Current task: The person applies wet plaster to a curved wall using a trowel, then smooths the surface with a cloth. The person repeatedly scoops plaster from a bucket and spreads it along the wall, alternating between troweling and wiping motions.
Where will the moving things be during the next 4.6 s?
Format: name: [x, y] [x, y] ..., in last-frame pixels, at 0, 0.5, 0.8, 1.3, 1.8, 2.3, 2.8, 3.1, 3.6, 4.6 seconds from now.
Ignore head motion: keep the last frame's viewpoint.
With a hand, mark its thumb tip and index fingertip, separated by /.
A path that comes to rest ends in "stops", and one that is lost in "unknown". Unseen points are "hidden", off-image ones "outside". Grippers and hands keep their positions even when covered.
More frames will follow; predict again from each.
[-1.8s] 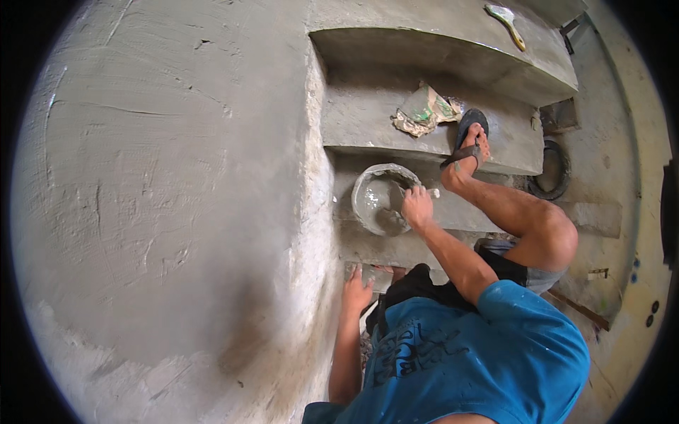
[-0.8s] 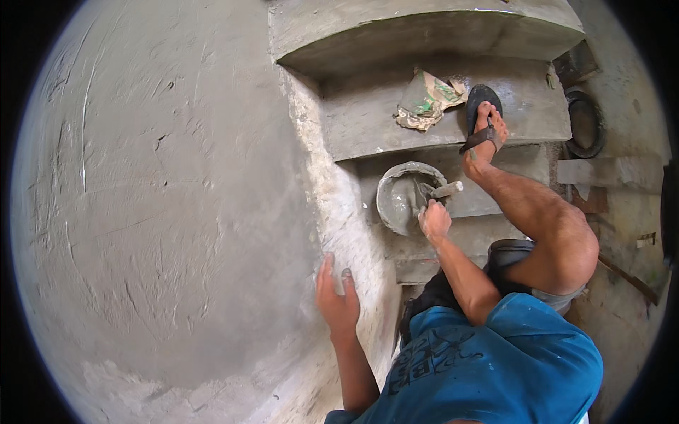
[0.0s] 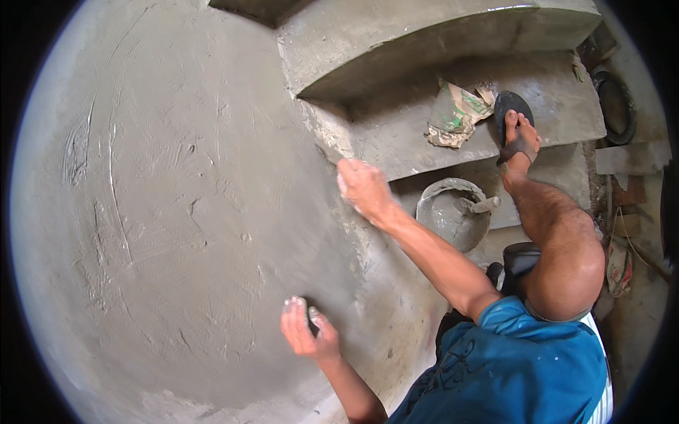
flat metal plaster scraper: [331, 157] [320, 129] [319, 127] [440, 195] [451, 211] [444, 216] [441, 222] [450, 228] [448, 220] [330, 115]
left hand: [310, 313]/[298, 300] [333, 292]/[321, 276] [334, 242]/[321, 218] [413, 250]/[403, 239] [423, 238]/[417, 229] [421, 233]/[415, 229] [423, 237]/[418, 233] [419, 239]/[418, 231] [394, 245]/[389, 225] [332, 246]/[323, 218]
right hand: [342, 168]/[344, 167] [336, 150]/[334, 146] [332, 148]/[332, 139] [446, 188]/[456, 183] [451, 214]/[456, 211] [452, 212]/[453, 212] [443, 218]/[447, 216] [448, 218]/[455, 219] [461, 217]/[457, 213] [334, 130]/[337, 127]

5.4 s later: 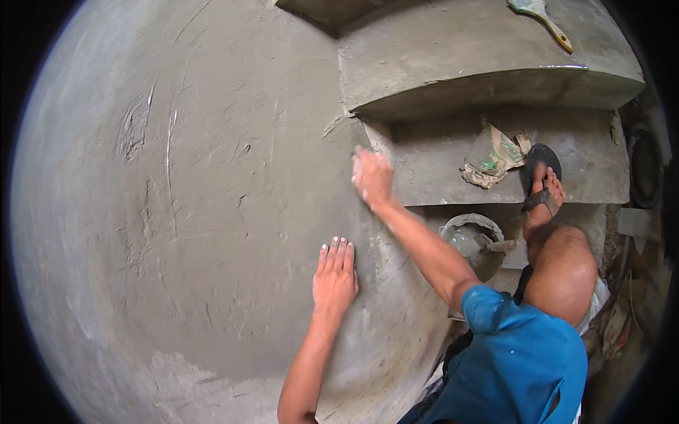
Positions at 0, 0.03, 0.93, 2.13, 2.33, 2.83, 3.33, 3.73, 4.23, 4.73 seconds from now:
flat metal plaster scraper: [358, 152] [346, 163] [386, 129] [360, 123] [332, 131] [289, 251] [367, 134] [298, 279] [346, 177] [374, 128]
left hand: [350, 270]/[348, 245] [349, 270]/[347, 244] [344, 269]/[343, 244] [344, 267]/[339, 243] [342, 274]/[338, 249] [350, 295]/[345, 271] [345, 290]/[341, 264] [348, 301]/[342, 277] [349, 301]/[343, 276] [352, 298]/[346, 273]
right hand: [353, 170]/[352, 152] [349, 175]/[347, 155] [381, 143]/[385, 139] [361, 134]/[365, 132] [335, 150]/[337, 142] [301, 264]/[292, 248] [372, 147]/[379, 145] [312, 283]/[305, 270] [350, 184]/[352, 173] [381, 147]/[387, 146]

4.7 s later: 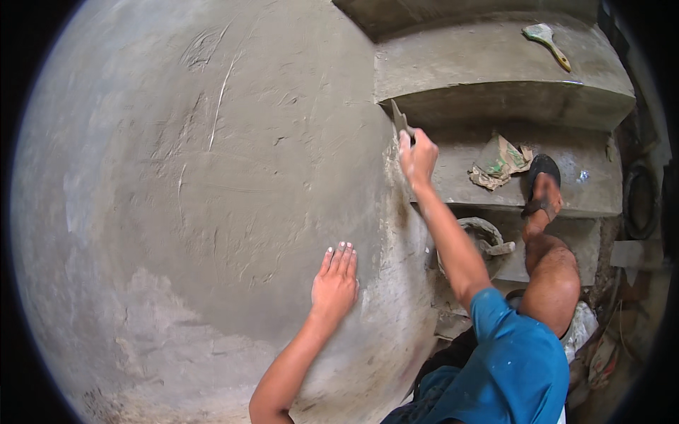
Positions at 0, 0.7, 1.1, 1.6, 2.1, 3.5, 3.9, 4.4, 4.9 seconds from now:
flat metal plaster scraper: [400, 119] [361, 125] [341, 221] [366, 165] [327, 245] [468, 255] [432, 221] [316, 268] [324, 218]
left hand: [353, 280]/[351, 252] [357, 278]/[355, 251] [357, 284]/[354, 258] [352, 280]/[348, 253] [351, 315]/[343, 289] [403, 313]/[398, 295] [352, 305]/[346, 284] [314, 325]/[302, 304] [305, 308]/[298, 288]
right hand: [404, 136]/[408, 137] [372, 146]/[373, 138] [348, 229]/[346, 217] [369, 180]/[373, 174] [347, 256]/[346, 247] [475, 244]/[479, 246] [450, 221]/[451, 221] [329, 290]/[322, 285] [328, 233]/[337, 230]

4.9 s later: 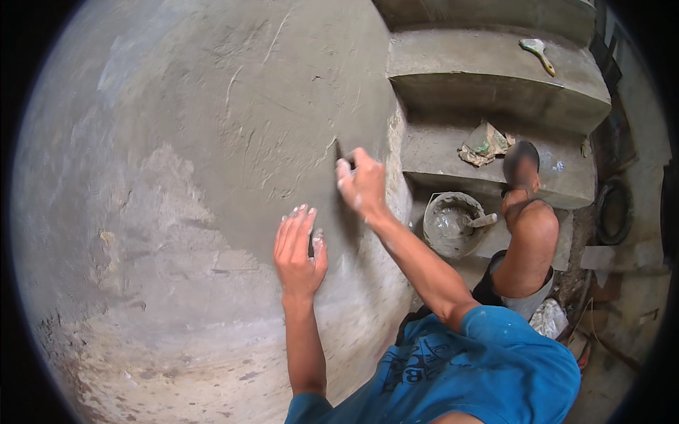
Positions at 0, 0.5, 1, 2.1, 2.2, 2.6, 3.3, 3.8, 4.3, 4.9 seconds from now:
flat metal plaster scraper: [341, 154] [309, 215] [316, 207] [396, 240] [437, 237] hidden hidden hidden hidden hidden
crumpled green-printed cement bag paper: [484, 144] [484, 144] [484, 144] [484, 144] [484, 144] [484, 144] [483, 142] [411, 198] [402, 236] [359, 196]
left hand: [314, 237]/[313, 211] [302, 237]/[300, 211] [295, 245]/[296, 218] [318, 302]/[313, 290] [348, 301]/[344, 288] [376, 300]/[375, 285] [410, 247]/[406, 231] [411, 228]/[403, 219] [387, 261]/[374, 250] [315, 265]/[298, 232]
right hand: [343, 168]/[350, 167] [324, 221]/[322, 210] [324, 211]/[326, 205] [413, 256]/[408, 248] [434, 246]/[436, 236] [471, 188]/[483, 176] [486, 147]/[491, 147] [429, 210]/[424, 194] [413, 231]/[407, 215] [340, 233]/[342, 209]

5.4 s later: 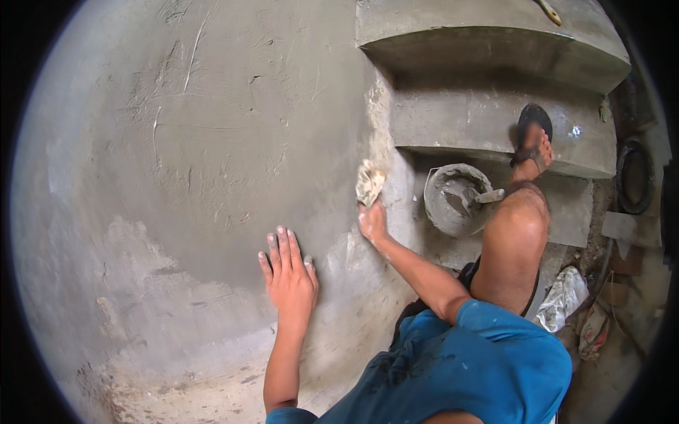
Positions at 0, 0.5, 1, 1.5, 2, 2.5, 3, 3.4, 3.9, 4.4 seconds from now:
crumpled green-printed cement bag paper: [369, 183] [354, 219] [342, 207] [384, 179] [381, 180] [343, 223] [337, 167] [335, 157] [353, 147] [367, 158]
right hand: [347, 223]/[350, 204] [350, 220]/[357, 207] [347, 224]/[349, 206] [376, 212]/[376, 212] [380, 204]/[382, 198] [358, 216]/[357, 200] [355, 193]/[352, 175] [345, 185]/[350, 171] [353, 178]/[354, 171] [362, 179]/[363, 168]

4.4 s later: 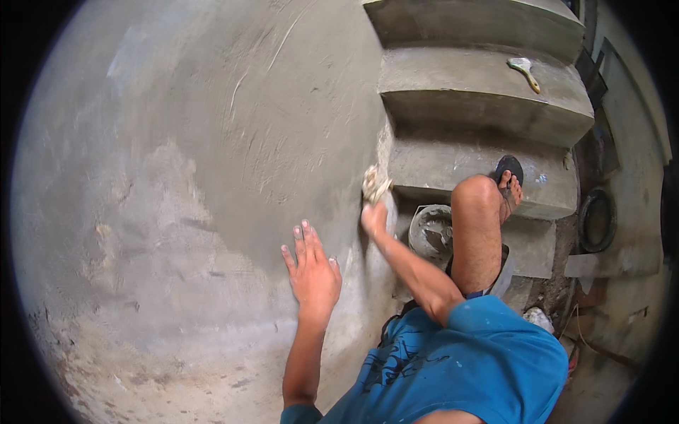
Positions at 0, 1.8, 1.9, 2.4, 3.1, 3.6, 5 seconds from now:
crumpled green-printed cement bag paper: [375, 184] [355, 183] [381, 174] [369, 195] [375, 180] [374, 189] [450, 263]
left hand: [331, 262]/[309, 232] [349, 254]/[335, 224] [349, 259]/[335, 230] [352, 256]/[338, 228] [374, 280]/[352, 254] [370, 271]/[343, 246] [377, 258]/[348, 236]
right hand: [361, 206]/[362, 198] [360, 209]/[362, 195] [366, 206]/[367, 203] [362, 211]/[363, 202] [378, 211]/[379, 206] [379, 220]/[381, 215] [453, 281]/[458, 278]

